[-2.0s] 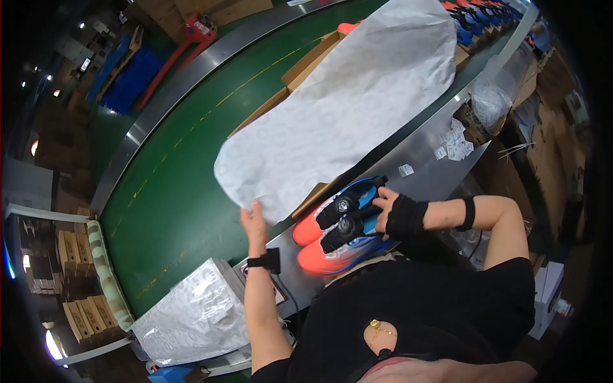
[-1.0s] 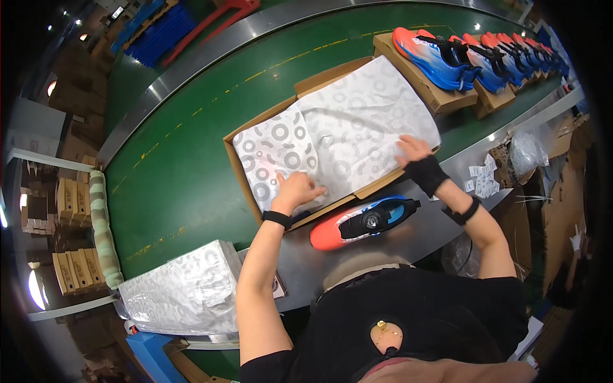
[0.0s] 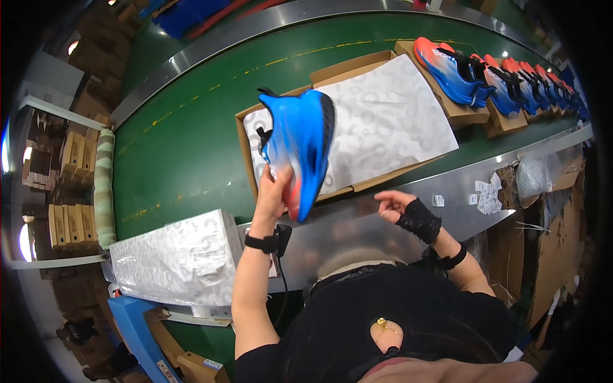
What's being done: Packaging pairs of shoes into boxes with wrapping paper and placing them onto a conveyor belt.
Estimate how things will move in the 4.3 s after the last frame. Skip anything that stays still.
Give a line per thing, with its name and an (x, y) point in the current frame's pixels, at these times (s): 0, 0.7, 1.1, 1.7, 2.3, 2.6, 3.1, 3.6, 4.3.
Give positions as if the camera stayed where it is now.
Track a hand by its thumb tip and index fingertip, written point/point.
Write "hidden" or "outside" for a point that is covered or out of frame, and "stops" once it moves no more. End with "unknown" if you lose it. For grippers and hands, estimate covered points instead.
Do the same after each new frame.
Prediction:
brown 361° kids shoebox: (330, 134) (304, 137) (304, 141) (217, 225) (221, 381) stops
white patterned wrapping paper sheet: (174, 260) (174, 260) (174, 260) (174, 260) (174, 260) (181, 268) (152, 301) (217, 228) (210, 252)
orange and blue sneaker: (446, 73) (446, 73) (446, 73) (446, 73) (446, 73) (446, 73) (446, 73) (421, 71) (385, 215)
orange and blue sneaker: (468, 70) (468, 70) (468, 70) (468, 70) (468, 70) (468, 70) (468, 70) (446, 76) (372, 248)
left hand: (293, 171)/(287, 158) (255, 161)/(270, 161) (282, 177)/(280, 177) (219, 280)/(231, 268) (220, 360)/(227, 355) (218, 274)/(195, 276) (157, 312)/(145, 307) (251, 229)/(239, 220) (368, 207)/(362, 202)
right hand: (384, 215)/(378, 198) (371, 172)/(355, 159) (374, 180)/(357, 167) (369, 194)/(362, 169) (376, 215)/(369, 195) (377, 215)/(370, 194) (367, 216)/(361, 199) (433, 70)/(433, 63) (398, 176)/(398, 171)

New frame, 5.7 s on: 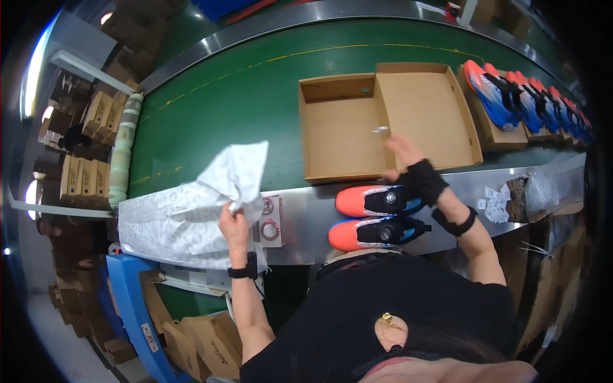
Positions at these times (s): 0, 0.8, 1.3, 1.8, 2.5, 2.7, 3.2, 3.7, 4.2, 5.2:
brown 361° kids shoebox: (383, 124) (383, 124) (383, 124) (383, 124) (383, 124) (383, 124) (383, 124) (359, 108) (339, 123) (219, 195)
white patterned wrapping paper sheet: (206, 206) (401, 99) (394, 123) (388, 110) (380, 108) (376, 114) (366, 116) (366, 116) hidden hidden
orange and blue sneaker: (381, 201) (381, 201) (381, 201) (381, 201) (381, 201) (381, 201) (378, 192) (338, 123) hidden hidden
orange and blue sneaker: (378, 233) (378, 233) (378, 233) (362, 199) hidden hidden hidden hidden hidden hidden
left hand: (241, 210)/(234, 202) (325, 163)/(310, 138) (294, 152)/(294, 154) (289, 147)/(293, 151) (347, 151)/(338, 132) (339, 161)/(329, 143) (363, 205)/(357, 181) (339, 129)/(341, 140) (301, 139)/(307, 146) (223, 254)/(234, 241)
right hand: (387, 177)/(389, 143) (497, 128)/(502, 130) (425, 225)/(429, 220) (408, 217)/(417, 210) (389, 151)/(394, 141) (425, 153)/(430, 146) (411, 188)/(400, 202) (384, 168)/(385, 168) (395, 172)/(377, 154) (378, 182)/(366, 157)

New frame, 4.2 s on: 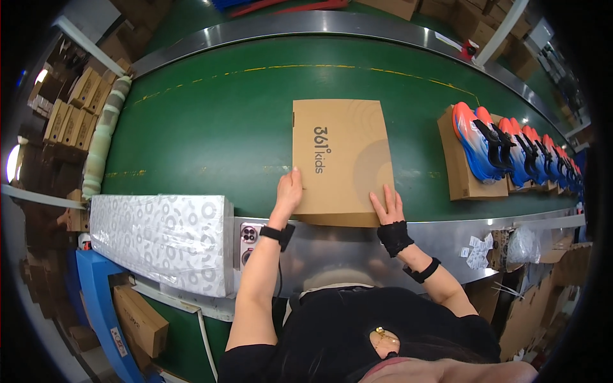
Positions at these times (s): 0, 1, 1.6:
brown 361° kids shoebox: (342, 161) (207, 226) (185, 362)
left hand: (295, 167)/(299, 173) (202, 286)/(214, 274) (189, 321)/(193, 314)
right hand: (387, 215)/(373, 195) (369, 224)/(362, 199) (363, 236)/(360, 210)

